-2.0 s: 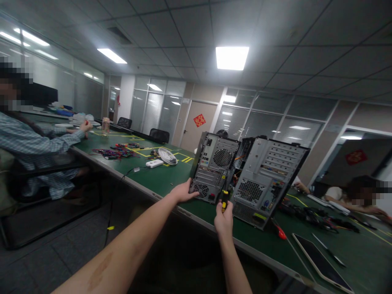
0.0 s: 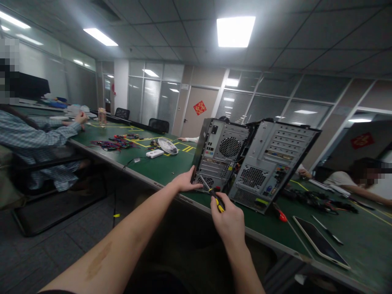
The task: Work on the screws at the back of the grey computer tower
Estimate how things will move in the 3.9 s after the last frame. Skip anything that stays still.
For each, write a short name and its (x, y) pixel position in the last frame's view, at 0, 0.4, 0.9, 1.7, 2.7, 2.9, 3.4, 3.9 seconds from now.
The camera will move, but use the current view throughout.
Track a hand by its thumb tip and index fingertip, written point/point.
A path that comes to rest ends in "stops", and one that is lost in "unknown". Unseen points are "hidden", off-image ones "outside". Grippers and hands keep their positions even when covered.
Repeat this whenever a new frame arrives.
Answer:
black and yellow screwdriver: (214, 196) (212, 197) (211, 198) (209, 198) (209, 199) (209, 198) (207, 201) (206, 202)
right hand: (214, 198)/(213, 194) (211, 198)/(210, 195) (209, 199)/(209, 196) (208, 200)/(209, 198) (207, 200)/(208, 198) (208, 200)/(209, 198) (205, 204)/(207, 198) (205, 203)/(205, 195)

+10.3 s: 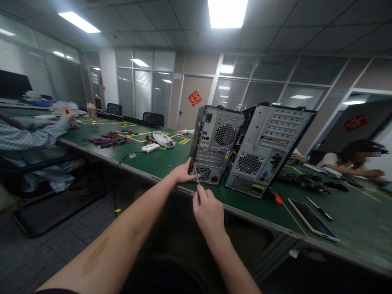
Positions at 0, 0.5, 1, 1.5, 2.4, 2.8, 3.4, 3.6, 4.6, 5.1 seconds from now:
black and yellow screwdriver: (198, 189) (198, 188) (205, 186) (196, 186) (200, 186) (222, 192) (246, 193) (244, 192) (235, 211) (228, 216)
left hand: (200, 176)/(192, 157) (200, 176)/(192, 157) (200, 176)/(193, 156) (200, 177)/(193, 157) (199, 174)/(193, 157) (193, 180)/(189, 160) (169, 167)/(170, 166) (170, 167)/(170, 166) (203, 175)/(201, 175) (213, 173)/(215, 178)
right hand: (198, 194)/(198, 185) (196, 189)/(197, 184) (202, 183)/(201, 183) (195, 189)/(197, 183) (198, 186)/(198, 184) (220, 192)/(220, 190) (242, 193)/(243, 192) (241, 192)/(241, 192) (231, 214)/(233, 206) (225, 221)/(227, 210)

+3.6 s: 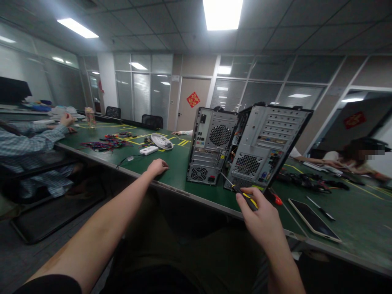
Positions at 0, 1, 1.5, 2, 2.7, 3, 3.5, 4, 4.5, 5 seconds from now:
black and yellow screwdriver: (242, 194) (233, 214) (227, 219) (225, 219) (224, 217) (224, 218) (225, 215) (227, 205) (227, 201) (227, 201)
left hand: (168, 169)/(168, 168) (201, 177)/(199, 177) (211, 175)/(213, 180) (211, 175)/(214, 182) (213, 177)/(215, 184) (214, 178)/(216, 184) (213, 178)/(217, 182) (214, 168)/(216, 173) stops
right hand: (239, 194)/(239, 194) (229, 217)/(231, 208) (224, 224)/(225, 213) (222, 223)/(223, 211) (221, 223)/(222, 211) (221, 222)/(222, 211) (222, 219)/(223, 209) (224, 207)/(225, 199) (224, 202)/(225, 196) (224, 202)/(224, 195)

